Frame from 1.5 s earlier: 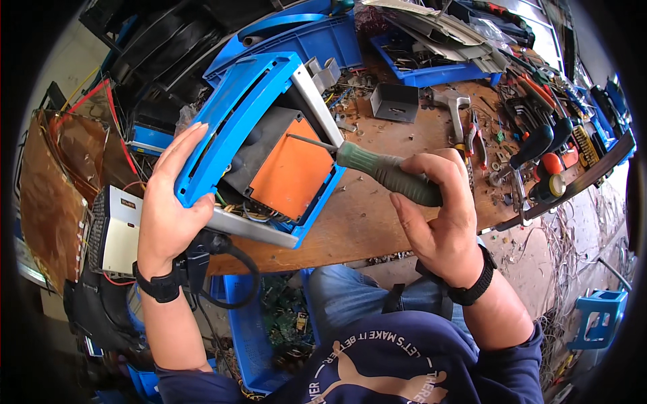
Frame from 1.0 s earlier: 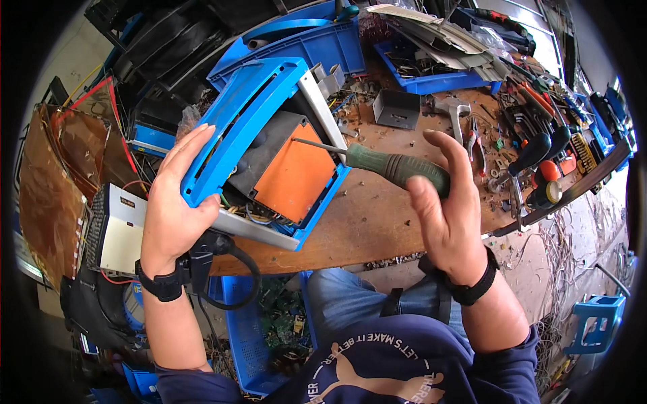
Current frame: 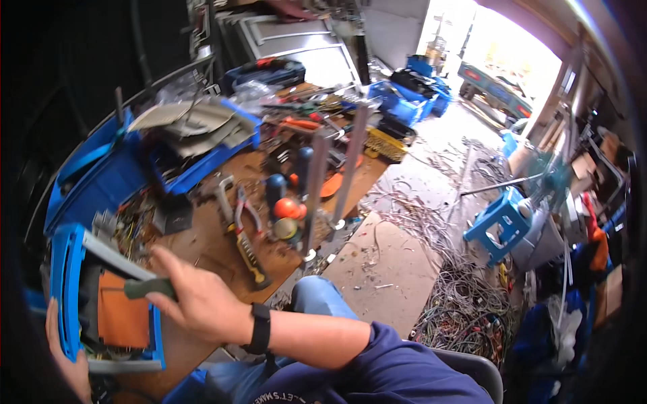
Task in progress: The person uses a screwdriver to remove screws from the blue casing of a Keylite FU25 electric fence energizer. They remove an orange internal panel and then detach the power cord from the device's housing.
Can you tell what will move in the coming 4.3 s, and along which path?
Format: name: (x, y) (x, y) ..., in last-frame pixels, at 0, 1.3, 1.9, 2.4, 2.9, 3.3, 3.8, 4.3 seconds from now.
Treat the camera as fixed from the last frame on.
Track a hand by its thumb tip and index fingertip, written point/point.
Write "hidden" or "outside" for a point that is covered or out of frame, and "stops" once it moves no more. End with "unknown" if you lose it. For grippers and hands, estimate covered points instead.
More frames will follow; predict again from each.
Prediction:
green-handled screwdriver: (139, 289) (157, 280) (154, 281) (157, 285) (156, 286) (158, 284) (177, 291) (227, 330)
left hand: (74, 354)/(52, 303) (82, 344)/(60, 295) (83, 348)/(60, 300) (83, 348)/(60, 301) (83, 349)/(60, 302) (84, 350)/(58, 302) (94, 356)/(100, 351) (145, 341)/(166, 363)
right hand: (162, 298)/(159, 254) (178, 284)/(178, 246) (178, 294)/(176, 246) (184, 292)/(177, 260) (177, 281)/(177, 251) (179, 286)/(179, 262) (216, 307)/(209, 279) (268, 334)/(257, 307)

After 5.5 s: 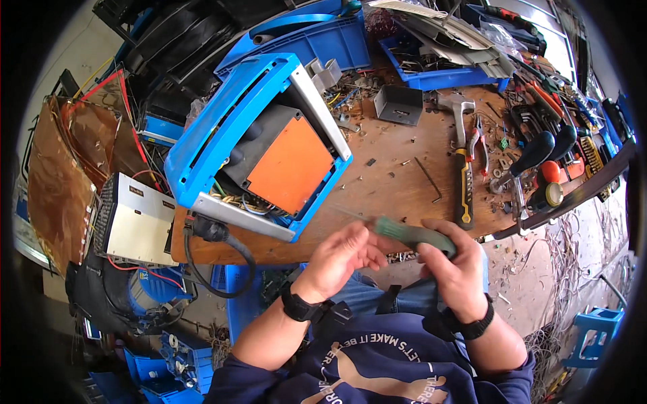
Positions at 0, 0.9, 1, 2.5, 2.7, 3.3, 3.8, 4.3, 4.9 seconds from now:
green-handled screwdriver: (396, 231) (356, 234) (357, 234) (350, 237) (348, 234) (350, 236) stops
left hand: (359, 231)/(383, 227) (334, 214)/(354, 221) (334, 214)/(354, 221) (330, 213)/(351, 220) (329, 213)/(354, 218) (336, 216)/(355, 226) (340, 218)/(351, 223) (158, 232)/(178, 210) (190, 131)/(199, 129)
right hand: (423, 246)/(424, 229) (376, 249)/(376, 246) (376, 249)/(375, 246) (366, 264)/(371, 236) (368, 265)/(366, 238) (368, 265)/(368, 236) (364, 258)/(371, 242) (382, 241)/(372, 257) (379, 239)/(376, 258)

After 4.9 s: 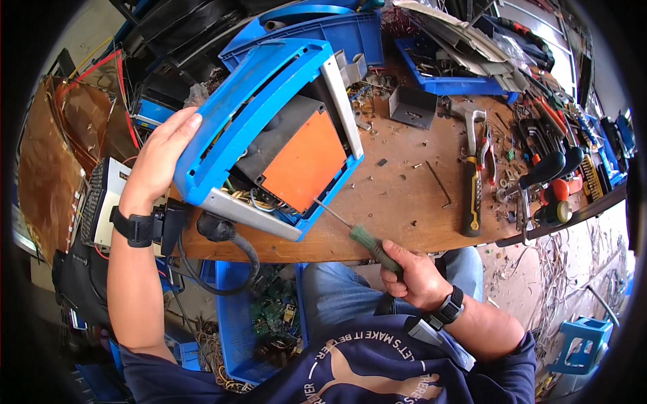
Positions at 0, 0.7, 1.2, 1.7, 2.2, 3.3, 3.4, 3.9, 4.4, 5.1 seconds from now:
orange panel: (304, 162) (304, 162) (304, 162) (318, 161) (319, 164) (316, 163) stops
left hand: (196, 115)/(204, 114) (192, 117)/(203, 115) (169, 121)/(166, 117) (294, 191)/(287, 154) (295, 180)/(285, 184) (291, 175)/(281, 177) stops
right hand: (389, 242)/(385, 260) (378, 266)/(382, 241) (401, 228)/(385, 251) (387, 261)/(380, 239) (385, 250)/(385, 239) (395, 237)/(401, 219) (394, 238)/(394, 224) (392, 237)/(391, 225) (400, 229)/(395, 226) (391, 236)/(391, 234)

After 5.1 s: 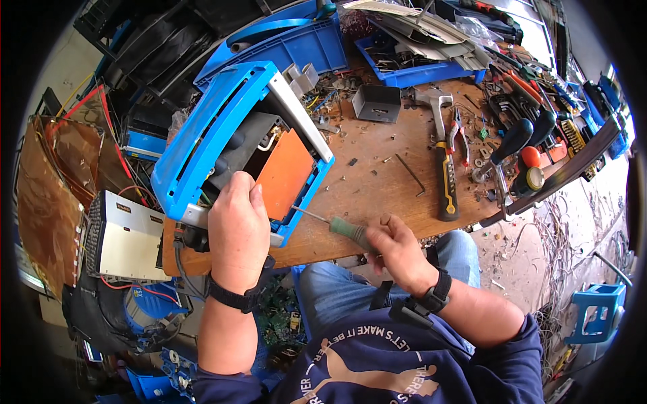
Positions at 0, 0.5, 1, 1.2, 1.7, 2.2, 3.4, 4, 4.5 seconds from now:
green-handled screwdriver: (344, 228) (345, 225) (339, 225) (341, 224) (336, 222) (339, 221) (345, 231) (424, 179) (368, 130)
orange panel: (284, 174) (283, 173) (280, 176) (282, 176) (280, 176) (282, 174) (285, 177) (320, 97) (290, 122)
left hand: (256, 186)/(249, 190) (255, 187)/(248, 190) (250, 191)/(244, 193) (249, 190)/(244, 193) (246, 191)/(242, 195) (251, 185)/(244, 189) (255, 188)/(248, 192) (278, 109)/(267, 118) (243, 146)/(235, 156)
right hand: (366, 231)/(368, 229) (365, 227)/(372, 222) (366, 223)/(370, 219) (364, 228)/(375, 206) (367, 216)/(370, 209) (370, 217)/(371, 226) (368, 251)/(372, 232) (457, 198)/(452, 189) (378, 135)/(379, 126)

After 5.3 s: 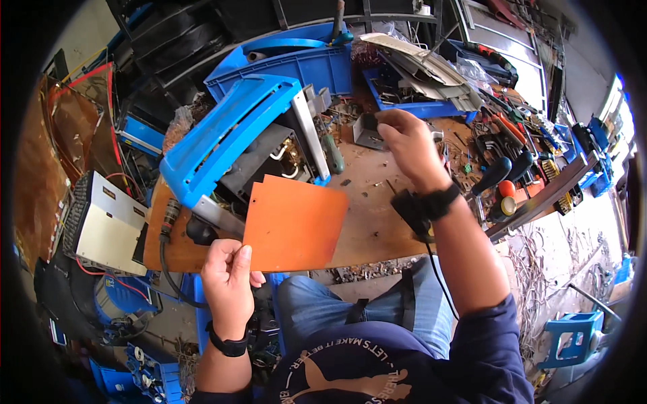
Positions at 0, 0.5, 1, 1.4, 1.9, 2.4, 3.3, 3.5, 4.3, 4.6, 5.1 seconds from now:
orange panel: (294, 224) (293, 255) (300, 266) (301, 261) (310, 256) (315, 253) (372, 210) (387, 164) (380, 156) stops
left hand: (244, 244)/(244, 251) (248, 270)/(250, 277) (257, 280)/(258, 286) (258, 277)/(260, 283) (269, 271)/(270, 276) (272, 266)/(273, 272) (309, 237)/(310, 230) (303, 262)/(301, 253) (185, 187)/(162, 153) (210, 178)/(197, 139) (186, 150)/(177, 122)
right hand: (381, 127)/(378, 118) (388, 237)/(382, 230) (377, 229)/(382, 231) (354, 135)/(357, 124) (391, 189)/(393, 187) (415, 149)/(419, 145) (408, 214)/(401, 221) (409, 177)/(401, 183) (386, 218)/(378, 213) (359, 246)/(353, 245) (353, 271)/(347, 269)

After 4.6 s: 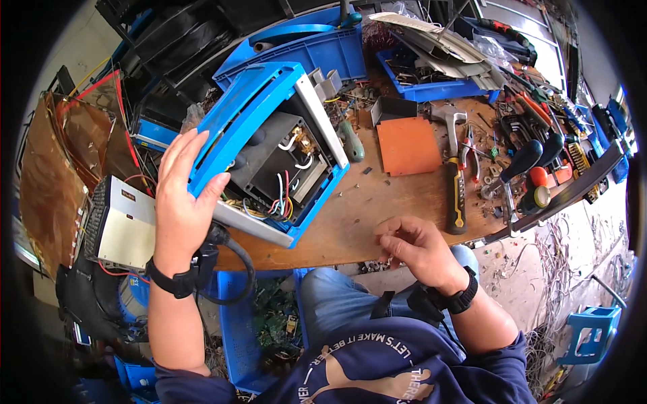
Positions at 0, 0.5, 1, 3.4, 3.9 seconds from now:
blue Keylite energizer casing with cord: (265, 151) (252, 147) (249, 147) (246, 154) (256, 150)
left hand: (219, 175)/(202, 134) (194, 147)/(185, 119) (190, 142)/(183, 117) (197, 142)/(187, 117) (199, 144)/(187, 120)
right hand: (383, 240)/(377, 239) (377, 267)/(371, 264) (365, 268)/(362, 253) (247, 132)/(244, 128) (304, 191)/(303, 198)

